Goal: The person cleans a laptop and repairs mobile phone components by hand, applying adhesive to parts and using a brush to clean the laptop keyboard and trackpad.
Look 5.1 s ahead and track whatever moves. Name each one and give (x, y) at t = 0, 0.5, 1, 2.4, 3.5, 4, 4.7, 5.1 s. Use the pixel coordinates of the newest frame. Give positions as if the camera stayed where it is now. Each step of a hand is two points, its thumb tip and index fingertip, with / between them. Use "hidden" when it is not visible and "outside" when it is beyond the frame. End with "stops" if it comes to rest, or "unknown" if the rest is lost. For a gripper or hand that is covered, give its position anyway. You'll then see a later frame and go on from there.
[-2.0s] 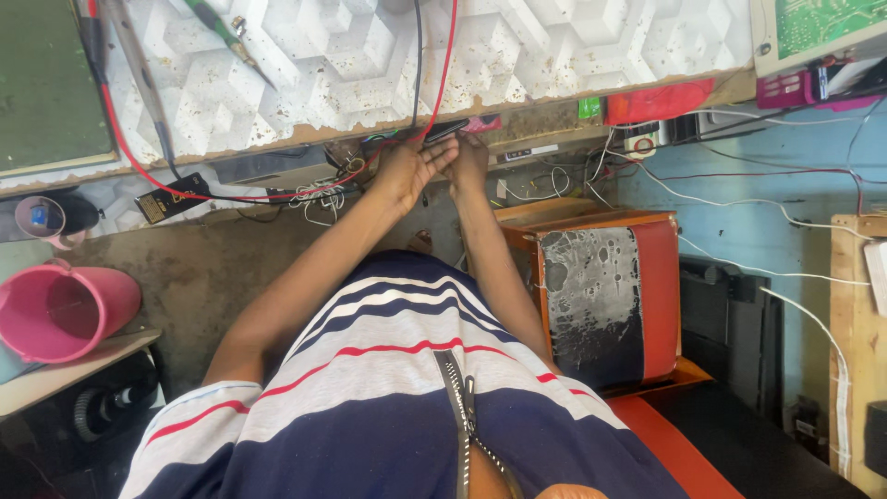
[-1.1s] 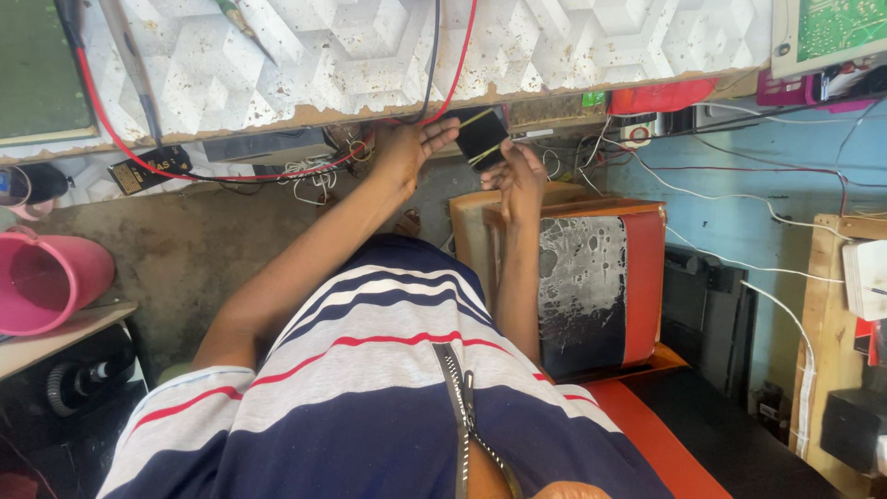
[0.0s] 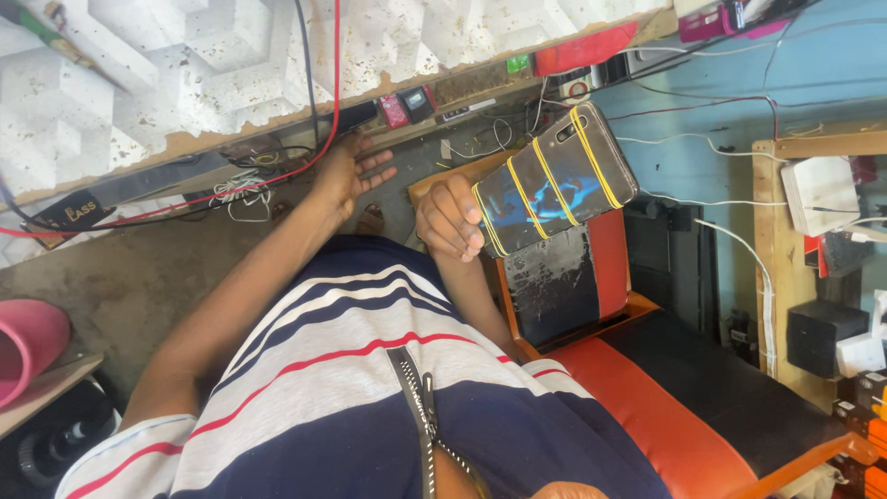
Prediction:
black smartphone wrapped in yellow rubber bands: (554, 180) (548, 180) (459, 124) (281, 151) (319, 151) (326, 140) (339, 124) (343, 122)
left hand: (357, 134)/(368, 135) (377, 151)/(379, 154) (398, 216)/(413, 116) (254, 119)/(354, 121) (298, 145)/(311, 109) (287, 140)/(306, 100) (321, 162)/(285, 91) (312, 170)/(288, 86)
right hand: (479, 214)/(478, 219) (472, 214)/(474, 218) (462, 179)/(440, 156) (299, 290)/(305, 258) (348, 204)/(360, 169) (368, 176)/(374, 147) (387, 163)/(400, 143) (390, 159)/(404, 136)

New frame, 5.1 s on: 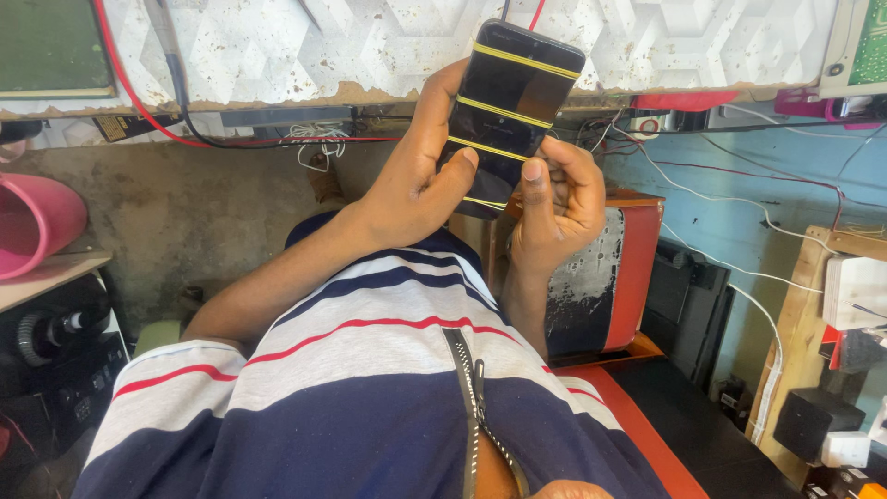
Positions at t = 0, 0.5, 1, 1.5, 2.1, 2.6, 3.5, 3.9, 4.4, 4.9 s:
black smartphone wrapped in yellow rubber bands: (506, 119) (502, 123) (491, 114) (501, 122) (478, 140) (490, 139) (446, 150) (467, 144) (472, 160) (473, 147)
left hand: (465, 157)/(477, 73) (469, 148)/(477, 76) (462, 129)/(467, 77) (447, 156)/(483, 98) (475, 150)/(456, 91) (425, 126)/(459, 113) (462, 152)/(450, 104) (487, 190)/(453, 68) (499, 230)/(450, 73) (432, 141)/(461, 110)
right hand: (532, 165)/(551, 146) (533, 168)/(553, 144) (512, 194)/(526, 165) (526, 190)/(533, 159) (504, 214)/(446, 169) (541, 185)/(452, 159) (507, 181)/(448, 157) (481, 191)/(441, 141) (484, 184)/(439, 150) (502, 203)/(480, 168)

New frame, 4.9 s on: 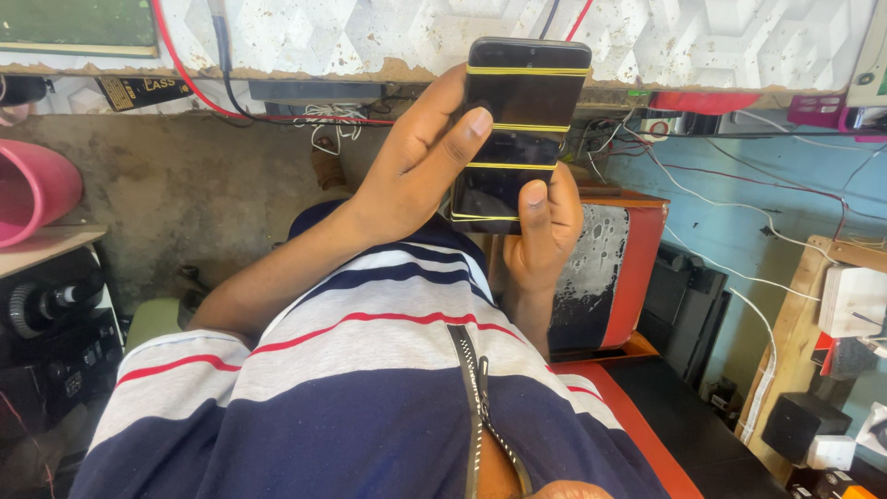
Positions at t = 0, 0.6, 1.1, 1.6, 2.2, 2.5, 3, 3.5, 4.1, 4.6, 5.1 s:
black smartphone wrapped in yellow rubber bands: (517, 133) (513, 125) (504, 121) (502, 124) (492, 118) (491, 116) (497, 123) (502, 130) (517, 170) (542, 185) (556, 194)
left hand: (483, 123)/(511, 93) (471, 109)/(508, 91) (452, 94)/(500, 67) (450, 103)/(492, 83) (459, 93)/(496, 60) (458, 101)/(490, 71) (438, 99)/(486, 88) (443, 115)/(494, 86) (499, 121)/(540, 119) (529, 138)/(563, 139) (545, 155)/(574, 150)
right hand: (539, 192)/(515, 156) (550, 187)/(511, 148) (554, 176)/(512, 135) (555, 173)/(487, 151) (475, 208)/(474, 136) (462, 194)/(471, 139) (469, 201)/(473, 146) (473, 207)/(479, 153) (559, 186)/(503, 153) (577, 198)/(522, 172) (591, 199)/(532, 173)

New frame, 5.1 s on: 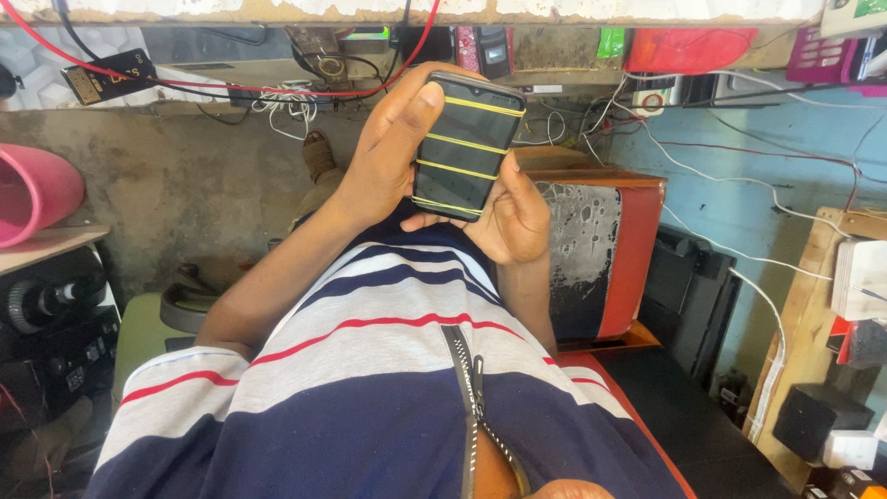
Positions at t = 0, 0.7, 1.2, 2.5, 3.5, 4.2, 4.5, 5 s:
black smartphone wrapped in yellow rubber bands: (466, 146) (489, 160) (489, 157) (439, 73) hidden hidden hidden hidden
left hand: (427, 92)/(475, 91) (461, 111)/(494, 113) (465, 109)/(499, 111) (406, 150)/(416, 134) (356, 132)/(374, 124) (341, 143)/(360, 128) (341, 138)/(360, 125) (345, 136)/(363, 125)
right hand: (515, 153)/(447, 127) (530, 171)/(457, 153) (531, 167)/(460, 152) (457, 39)/(452, 62) (422, 58)/(429, 44) (400, 72)/(416, 45) (426, 66)/(437, 51) (431, 69)/(435, 61)

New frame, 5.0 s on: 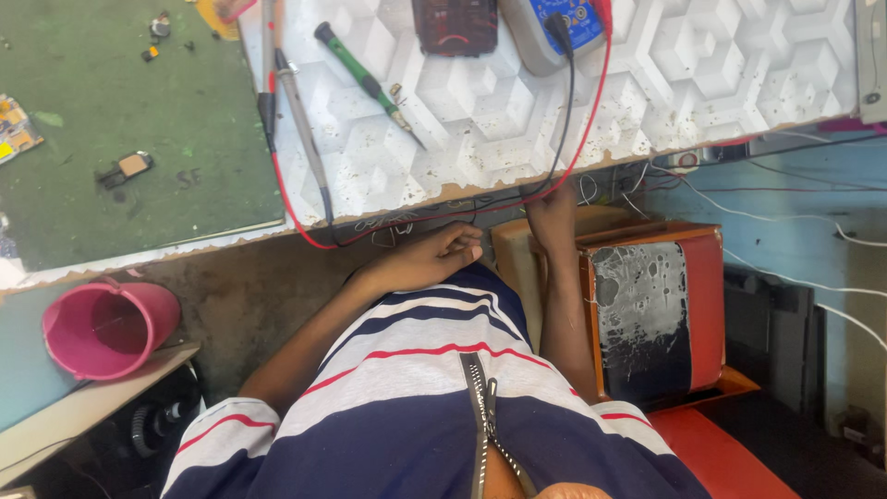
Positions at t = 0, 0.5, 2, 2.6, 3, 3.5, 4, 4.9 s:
green-handled screwdriver: (367, 82) (367, 82) (367, 82) (367, 82) (367, 82) (367, 82) (371, 85) (165, 250)
left hand: (477, 253)/(480, 239) (641, 343)/(673, 330) (838, 352)/(835, 336) (837, 357)/(834, 345) (792, 336)/(790, 318) (548, 244)/(542, 229) (363, 279)/(370, 261) (249, 370)/(250, 347)
right hand: (525, 185)/(526, 178) (620, 196)/(618, 183) (641, 116)/(649, 97) (640, 125)/(665, 97) (640, 127)/(665, 101) (600, 259)/(572, 241) (394, 108)/(401, 94) (238, 331)/(238, 301)

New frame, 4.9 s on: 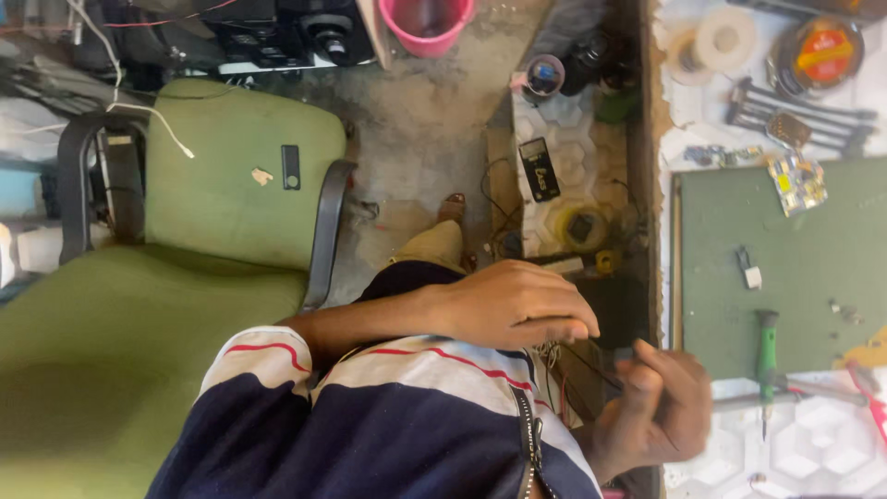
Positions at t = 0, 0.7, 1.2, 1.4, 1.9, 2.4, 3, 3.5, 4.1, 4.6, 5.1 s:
left hand: (575, 339)/(585, 332) (364, 42)/outside outside outside outside outside outside outside outside outside outside
right hand: (655, 380)/(658, 361) (382, 57)/outside outside outside outside outside outside outside outside outside outside

